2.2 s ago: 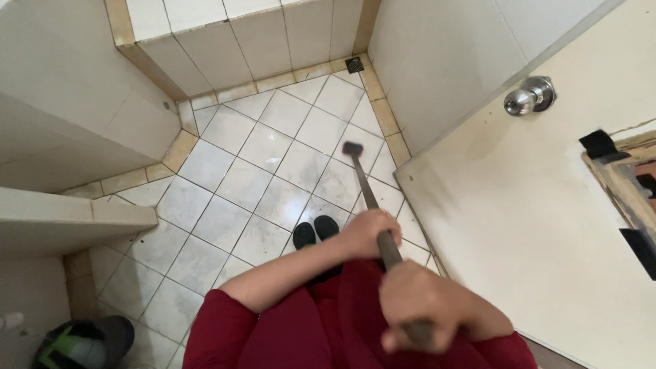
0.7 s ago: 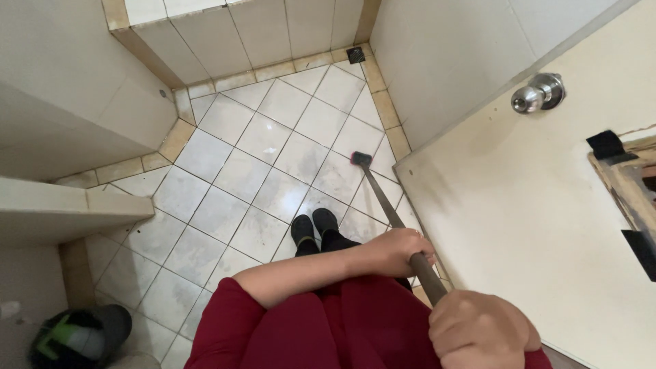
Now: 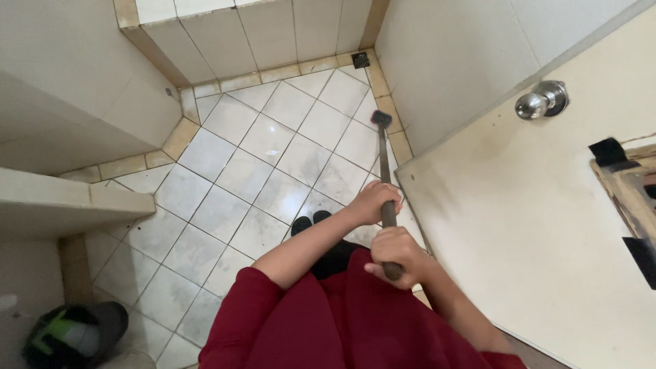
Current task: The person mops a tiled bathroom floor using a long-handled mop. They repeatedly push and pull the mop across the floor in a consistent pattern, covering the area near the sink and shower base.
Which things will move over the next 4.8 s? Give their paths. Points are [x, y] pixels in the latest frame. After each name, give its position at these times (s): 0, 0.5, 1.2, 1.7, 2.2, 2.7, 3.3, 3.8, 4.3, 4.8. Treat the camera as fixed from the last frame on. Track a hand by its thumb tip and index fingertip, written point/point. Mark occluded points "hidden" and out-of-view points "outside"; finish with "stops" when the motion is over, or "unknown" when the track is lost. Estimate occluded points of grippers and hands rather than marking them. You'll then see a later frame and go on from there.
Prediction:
long-handled scrub mop: [385, 174] [385, 192] [365, 172] [361, 174] [350, 221] [329, 186] [340, 209] [342, 220] [340, 200] [328, 178]
left hand: [401, 209]/[389, 212] [409, 235]/[409, 240] [388, 205]/[386, 212] [393, 205]/[387, 209] [405, 262]/[390, 270] [368, 220]/[367, 225] [380, 248]/[385, 254] [392, 260]/[374, 263] [386, 232]/[371, 238] [359, 207]/[346, 213]
right hand: [365, 266]/[388, 268] [398, 316]/[425, 311] [371, 267]/[394, 270] [382, 275]/[405, 278] [447, 361]/[465, 347] [358, 296]/[385, 291] [400, 345]/[430, 334] [408, 362]/[414, 356] [373, 334]/[403, 320] [326, 285]/[348, 280]

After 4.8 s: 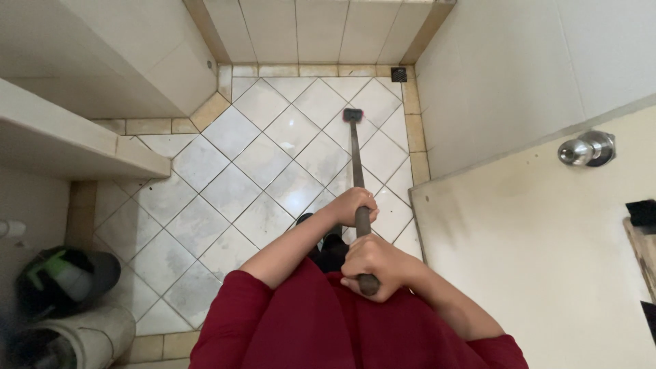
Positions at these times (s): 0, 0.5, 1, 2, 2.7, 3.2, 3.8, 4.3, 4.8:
long-handled scrub mop: [359, 178] [362, 219] [348, 194] [330, 205] [298, 182] [298, 177] [315, 214] [296, 192] [292, 188]
left hand: [378, 214]/[364, 217] [403, 266]/[386, 267] [386, 231]/[369, 237] [380, 233]/[366, 241] [342, 204]/[332, 215] [338, 199]/[326, 207] [373, 240]/[353, 251] [344, 211]/[335, 222] [332, 214]/[332, 219]
right hand: [342, 280]/[364, 280] outside/[450, 356] [380, 339]/[403, 320] [386, 344]/[409, 325] [318, 293]/[348, 279] [318, 283]/[349, 272] [409, 302]/[415, 301] [333, 313]/[361, 293] [327, 299]/[357, 282]

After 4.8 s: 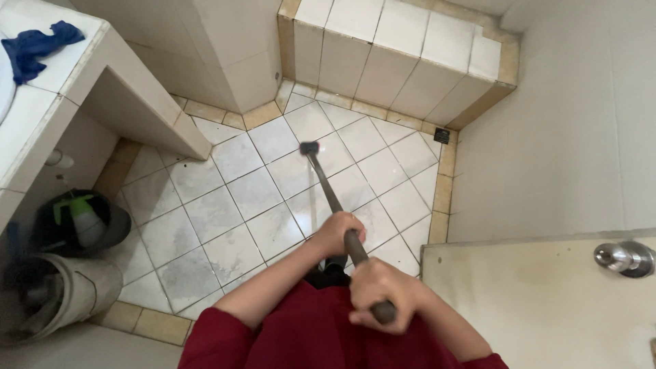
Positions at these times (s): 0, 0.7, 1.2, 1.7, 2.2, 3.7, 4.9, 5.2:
long-handled scrub mop: [335, 204] [325, 228] [303, 188] [328, 238] [299, 194] [338, 229] [342, 204] [346, 212]
left hand: [357, 241]/[356, 245] [364, 265]/[358, 274] [336, 216]/[324, 222] [377, 270]/[361, 281] [331, 225]/[327, 232] [379, 266]/[361, 273] [377, 239]/[367, 242] [384, 246]/[365, 248]
right hand: [350, 314]/[380, 309] outside/[408, 355] [318, 282]/[345, 281] outside/[433, 359] [321, 292]/[344, 288] outside/[409, 360] [362, 312]/[390, 309] [368, 320]/[396, 314]

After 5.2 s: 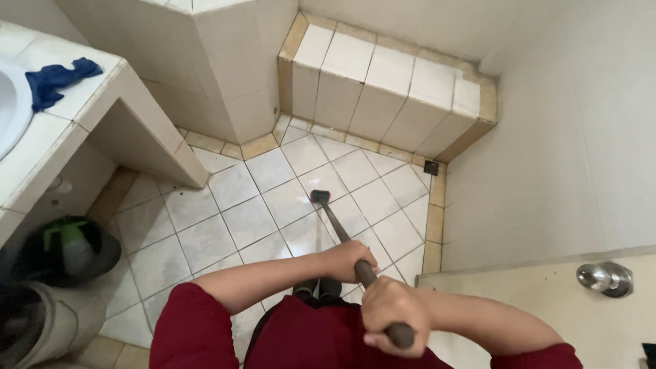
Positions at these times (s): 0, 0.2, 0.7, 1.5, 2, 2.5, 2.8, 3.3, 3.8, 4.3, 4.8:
long-handled scrub mop: [342, 234] [342, 214] [342, 194] [343, 238] [337, 197] [339, 209] [340, 224] [339, 200] [345, 207] [344, 248] [326, 210]
left hand: [379, 270]/[360, 272] [368, 246]/[355, 250] [362, 224]/[351, 226] [373, 275]/[356, 276] [355, 232]/[347, 233] [356, 244]/[351, 249] [363, 258]/[350, 261] [353, 232]/[342, 234] [369, 242]/[364, 247] [381, 294]/[378, 298] [347, 243]/[340, 249]
right hand: [365, 334]/[391, 329] [346, 296]/[368, 297] [337, 268]/[353, 266] [357, 334]/[384, 330] [329, 265]/[345, 267] [332, 284]/[354, 288] [336, 303]/[362, 309] [317, 264]/[333, 268] [344, 276]/[364, 285] [373, 344]/[406, 345] [324, 281]/[342, 287]

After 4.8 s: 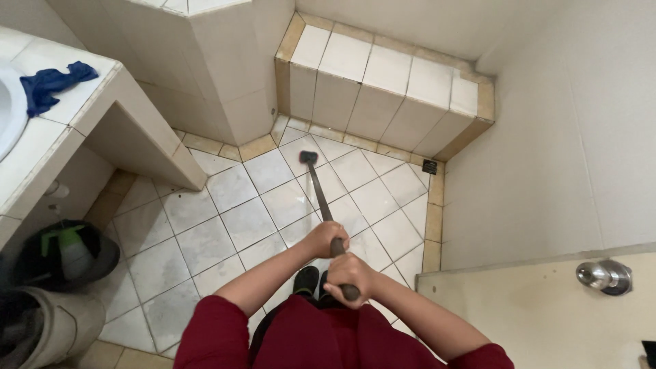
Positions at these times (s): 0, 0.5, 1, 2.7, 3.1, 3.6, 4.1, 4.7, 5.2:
long-handled scrub mop: [326, 212] [333, 224] [342, 256] [346, 273] [338, 240] [333, 214] [357, 259] [358, 226] [359, 228]
left hand: [347, 245]/[340, 251] [362, 261]/[361, 264] [383, 298]/[383, 303] [385, 323]/[383, 325] [367, 280]/[367, 287] [348, 247]/[337, 250] [390, 303]/[379, 305] [379, 262]/[363, 267] [373, 266]/[370, 270]
right hand: [325, 285]/[343, 291] [346, 300]/[370, 309] [390, 353]/[418, 354] outside [350, 325]/[378, 332] [314, 282]/[336, 290] [380, 356]/[408, 356] [345, 295]/[368, 306] [350, 302]/[375, 312]

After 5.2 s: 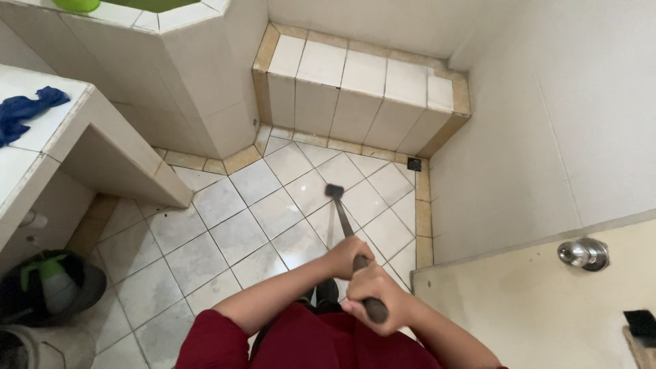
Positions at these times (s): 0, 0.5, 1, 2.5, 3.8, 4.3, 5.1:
long-handled scrub mop: [347, 230] [351, 260] [345, 225] [347, 232] [350, 255] [339, 220] [353, 268]
left hand: [365, 267]/[362, 271] [388, 299]/[364, 302] [366, 257]/[350, 264] [371, 264]/[354, 269] [384, 291]/[364, 299] [357, 250]/[343, 256] [396, 308]/[377, 314]
right hand: [342, 303]/[369, 311] [381, 365]/[395, 361] [333, 301]/[354, 308] [345, 304]/[370, 313] [363, 348]/[394, 350] [326, 291]/[346, 296] outside/[427, 367]

